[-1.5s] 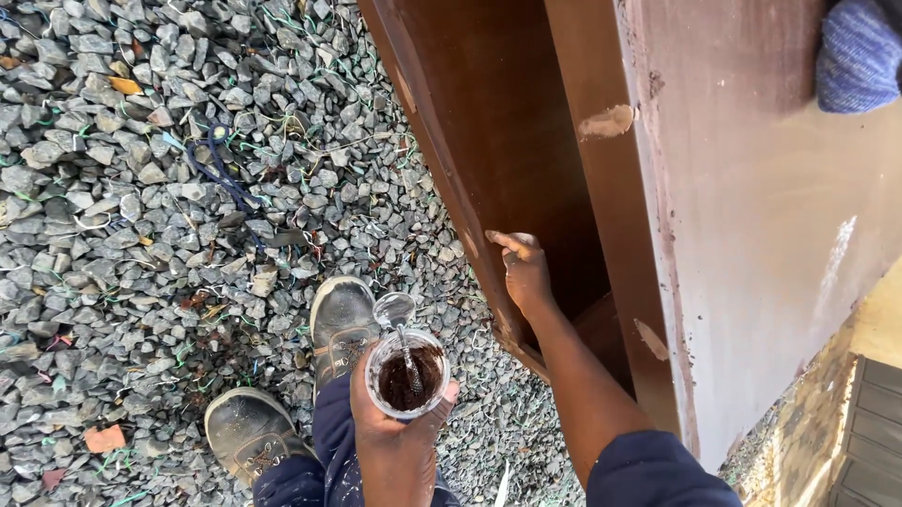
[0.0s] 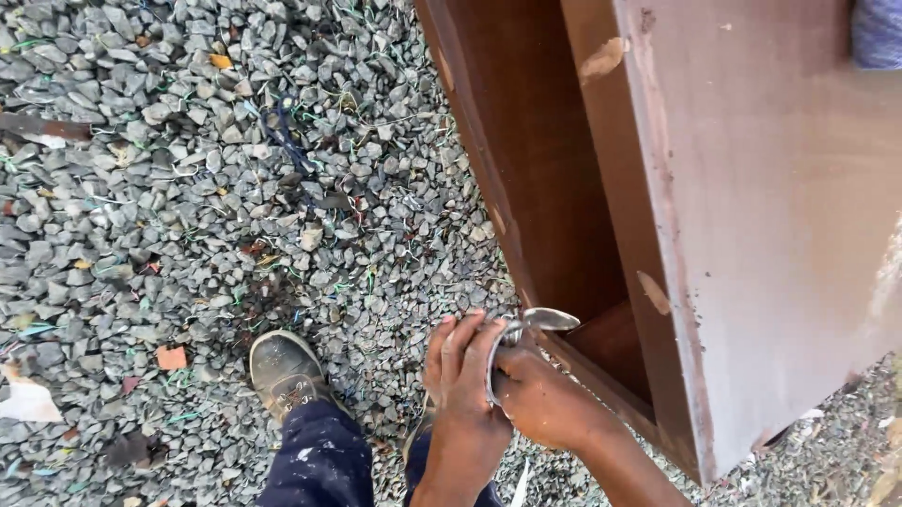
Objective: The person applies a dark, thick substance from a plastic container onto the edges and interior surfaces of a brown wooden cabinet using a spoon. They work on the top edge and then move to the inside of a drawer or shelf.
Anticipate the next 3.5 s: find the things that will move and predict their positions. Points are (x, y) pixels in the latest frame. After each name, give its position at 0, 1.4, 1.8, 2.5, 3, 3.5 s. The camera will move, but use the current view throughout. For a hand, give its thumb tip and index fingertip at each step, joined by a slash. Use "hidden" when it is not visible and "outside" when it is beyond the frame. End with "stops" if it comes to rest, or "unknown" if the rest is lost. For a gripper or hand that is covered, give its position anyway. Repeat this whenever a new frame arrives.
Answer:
clear plastic container of dark paste: (493, 363) (457, 380) (448, 382) (458, 379) (461, 428) (547, 463)
metal spoon: (538, 321) (466, 337) (456, 337) (469, 335) (493, 380) (599, 424)
left hand: (482, 399)/(502, 325) (490, 401)/(436, 350) (483, 403)/(428, 353) (491, 406)/(438, 349) (493, 468)/(452, 386) outside/(547, 405)
right hand: (489, 368)/(473, 374) (525, 243)/(526, 239) (542, 262)/(516, 237) (545, 309)/(547, 298) (556, 434)/(531, 406) outside

